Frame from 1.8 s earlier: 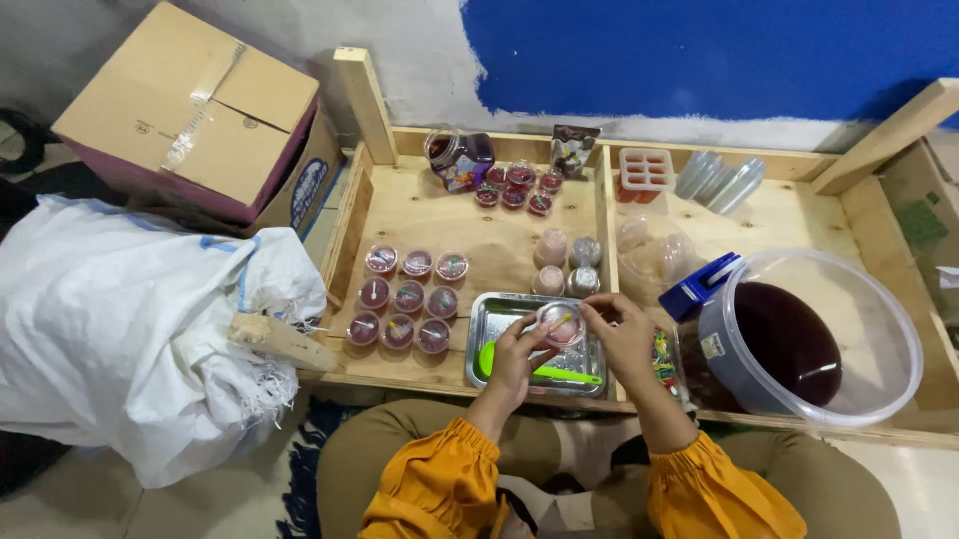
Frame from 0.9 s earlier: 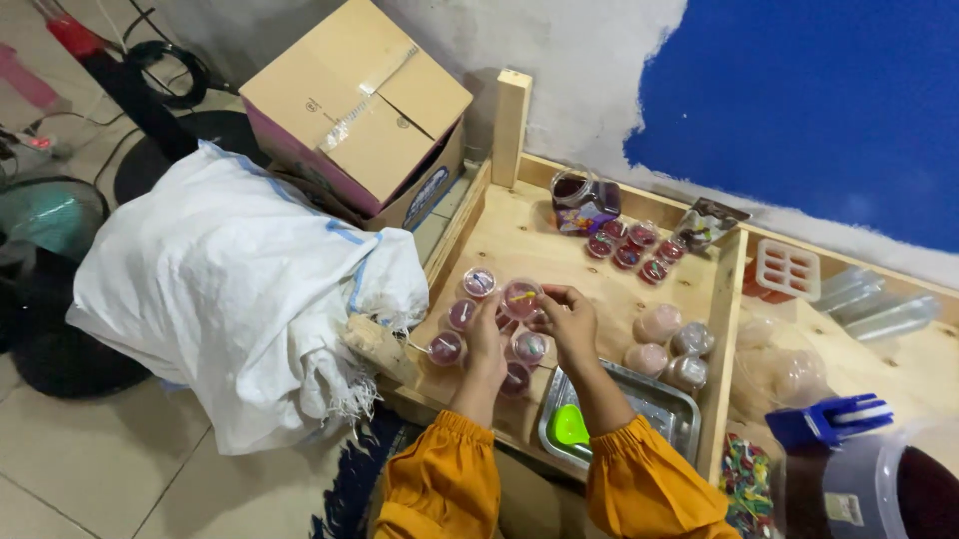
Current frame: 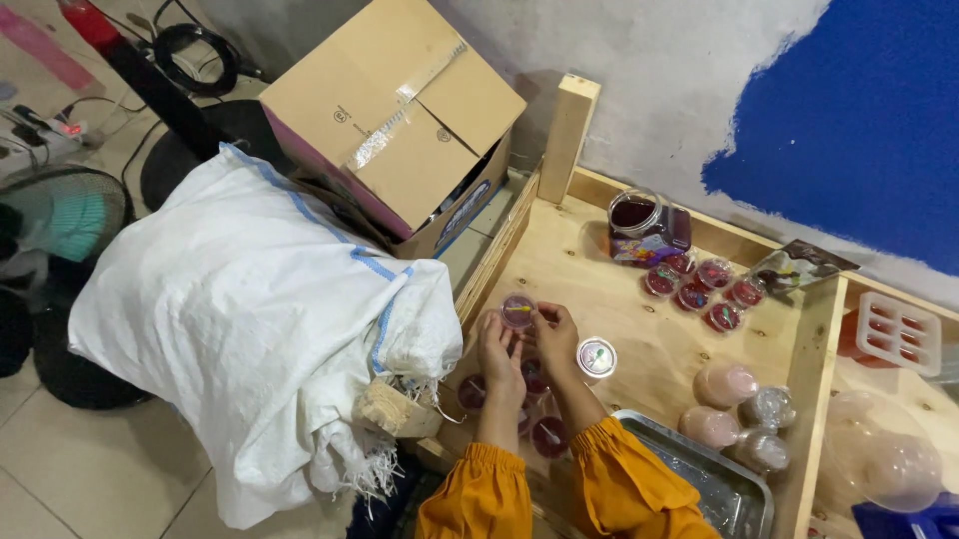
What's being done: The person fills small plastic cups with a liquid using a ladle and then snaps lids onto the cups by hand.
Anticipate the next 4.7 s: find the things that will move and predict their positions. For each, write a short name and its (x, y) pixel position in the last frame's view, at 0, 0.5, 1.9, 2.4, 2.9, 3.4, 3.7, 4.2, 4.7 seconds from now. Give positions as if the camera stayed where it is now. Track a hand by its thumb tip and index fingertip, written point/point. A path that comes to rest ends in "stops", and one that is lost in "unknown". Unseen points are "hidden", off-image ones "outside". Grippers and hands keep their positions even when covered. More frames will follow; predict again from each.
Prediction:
small clear plastic cup: (710, 427) (710, 427) (729, 431) (717, 485) (659, 496) (683, 521) (690, 519) outside outside
green plastic ladle: (625, 495) (625, 495) (625, 495) (625, 495) (632, 493) (708, 517) outside outside outside
left hand: (495, 312)/(490, 310) (500, 310)/(483, 311) (726, 451)/(713, 409) (735, 530)/(686, 450) (701, 520)/(640, 456) outside/(662, 487) outside/(674, 481) outside/(726, 510) outside/(728, 509)
right hand: (531, 311)/(536, 305) (540, 317)/(550, 305) (702, 438)/(743, 401) (760, 490)/(744, 474) outside/(686, 513) outside outside outside outside

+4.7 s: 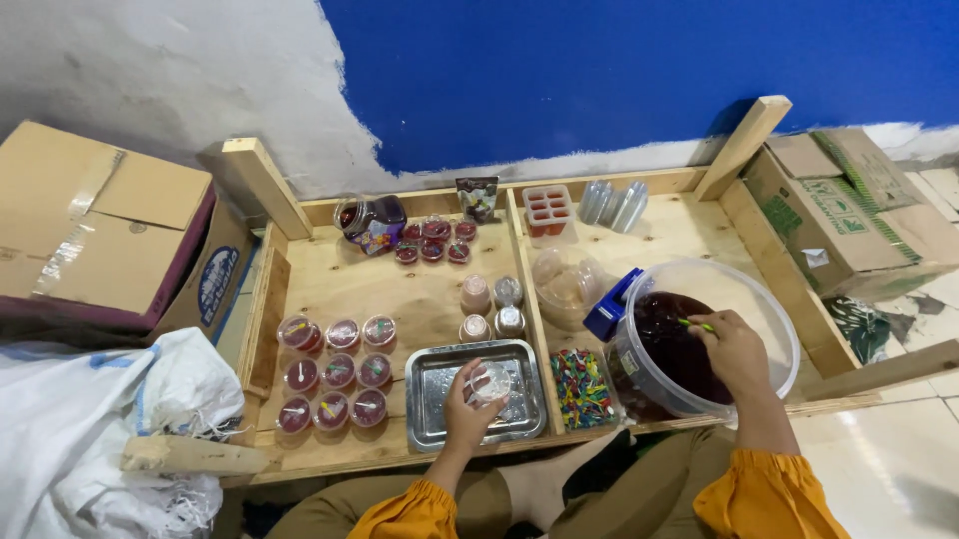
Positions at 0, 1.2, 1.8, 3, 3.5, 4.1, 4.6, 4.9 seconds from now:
green plastic ladle: (692, 323) (697, 317) (694, 351) (684, 341) (699, 318) (684, 352) (697, 320) (692, 345)
right hand: (695, 327)/(691, 319) (691, 323)/(695, 315) (712, 310)/(705, 328) (696, 317)/(698, 323) (704, 322)/(701, 312) (683, 331)/(682, 322) (697, 322)/(697, 313) (675, 344)/(683, 345)

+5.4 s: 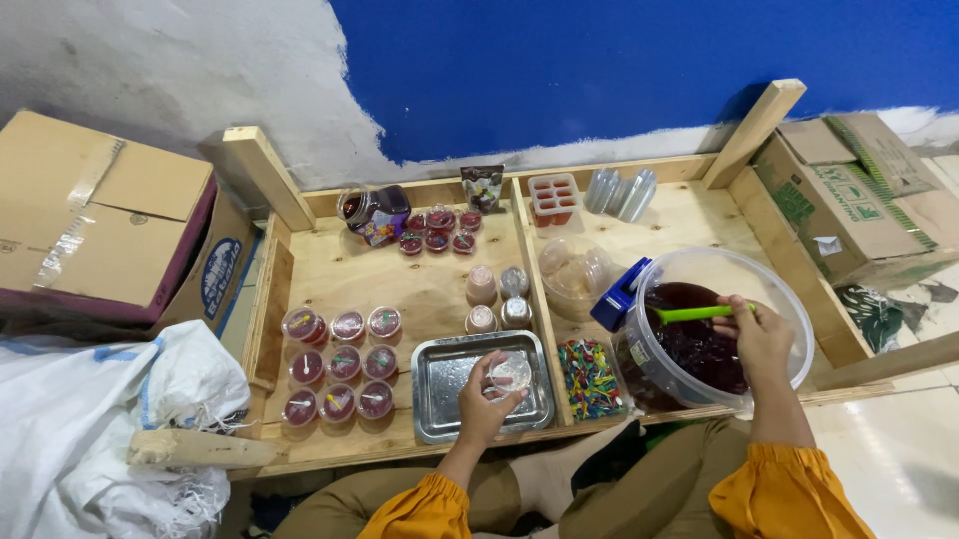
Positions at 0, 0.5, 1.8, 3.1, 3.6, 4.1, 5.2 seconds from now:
green plastic ladle: (691, 313) (704, 332) (692, 348) (698, 308) (711, 326) (701, 326) (750, 300)
right hand: (735, 296)/(720, 300) (690, 329)/(695, 332) (685, 321)/(689, 339) (738, 296)/(728, 296) (700, 324)/(708, 326) (755, 292)/(737, 305) (862, 289)/(824, 297)

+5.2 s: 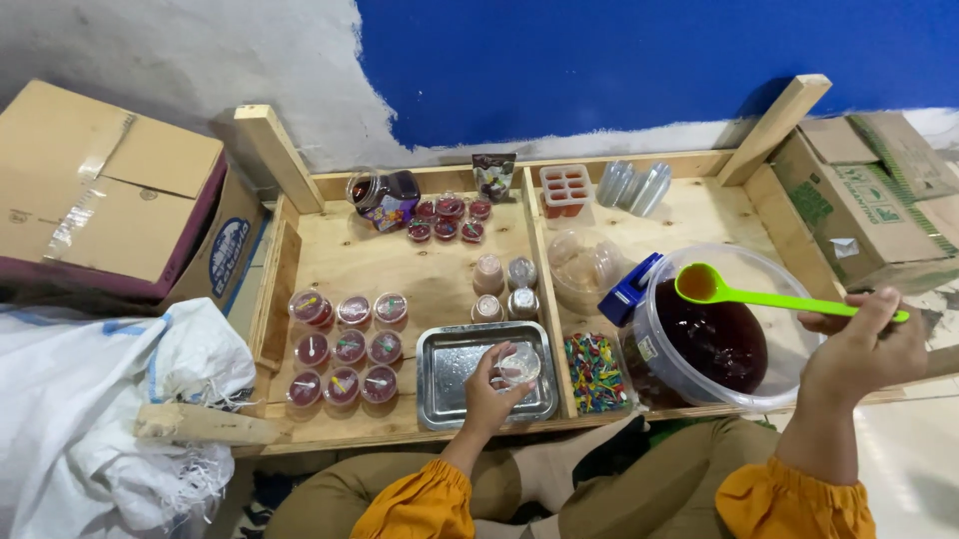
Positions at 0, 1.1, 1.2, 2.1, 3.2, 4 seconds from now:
green plastic ladle: (772, 299) (563, 333) (559, 334) (566, 328) (732, 314) (760, 319)
right hand: (892, 293)/(850, 300) (630, 315)/(610, 326) (623, 317)/(603, 327) (639, 310)/(615, 319) (773, 287)/(767, 297) (868, 300)/(831, 313)

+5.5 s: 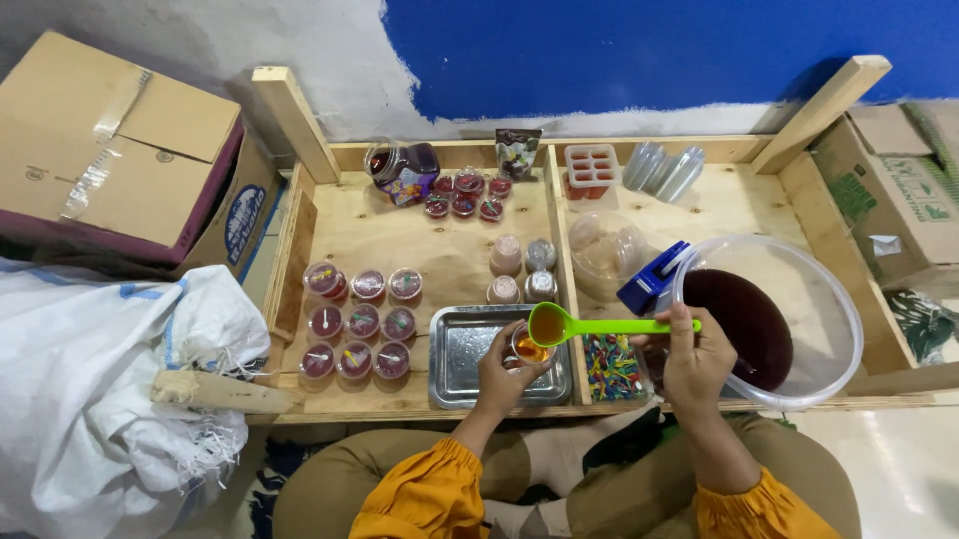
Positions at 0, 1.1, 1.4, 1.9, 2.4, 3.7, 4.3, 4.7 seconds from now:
green plastic ladle: (602, 325) (579, 328) (615, 302) (803, 286) (759, 301) (749, 291) (608, 315) (583, 320)
right hand: (672, 300)/(648, 319) (638, 338)/(620, 338) (711, 303)/(681, 308) (919, 302)/(878, 293) (814, 281)/(794, 286) (905, 300)/(840, 304) (711, 300)/(677, 313) (659, 316)/(631, 325)

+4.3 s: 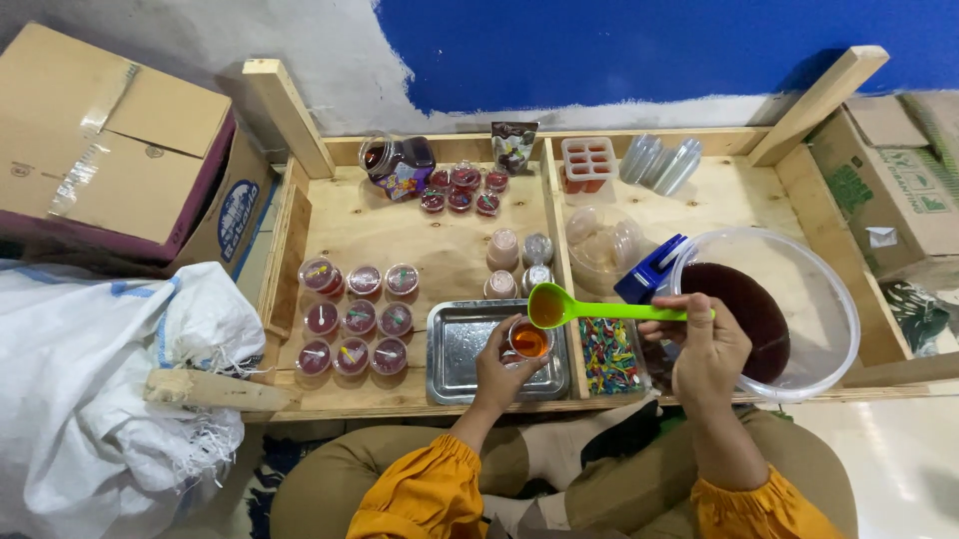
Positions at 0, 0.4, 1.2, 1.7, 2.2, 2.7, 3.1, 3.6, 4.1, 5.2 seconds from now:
small clear plastic cup: (529, 338) (529, 338) (527, 338) (527, 338) (512, 329) (511, 326) (516, 334) (512, 335) (513, 329) (511, 327)
green plastic ladle: (605, 310) (579, 315) (567, 314) (575, 308) (561, 336) (512, 355) stops
left hand: (549, 362)/(518, 315) (549, 359)/(515, 315) (548, 360)/(513, 317) (547, 359)/(514, 314) (533, 346)/(496, 311) (531, 342)/(497, 307) (531, 348)/(505, 311) (518, 348)/(501, 316) (516, 340)/(506, 306) (619, 256)/(614, 242)
right hand: (709, 294)/(674, 307) (657, 310)/(629, 319) (655, 327)/(625, 335) (665, 322)/(634, 329) (601, 305)/(586, 312) (537, 353)/(537, 353) (533, 313)/(530, 314) (526, 313)/(522, 316) (536, 292)/(542, 287) (622, 260)/(630, 259)

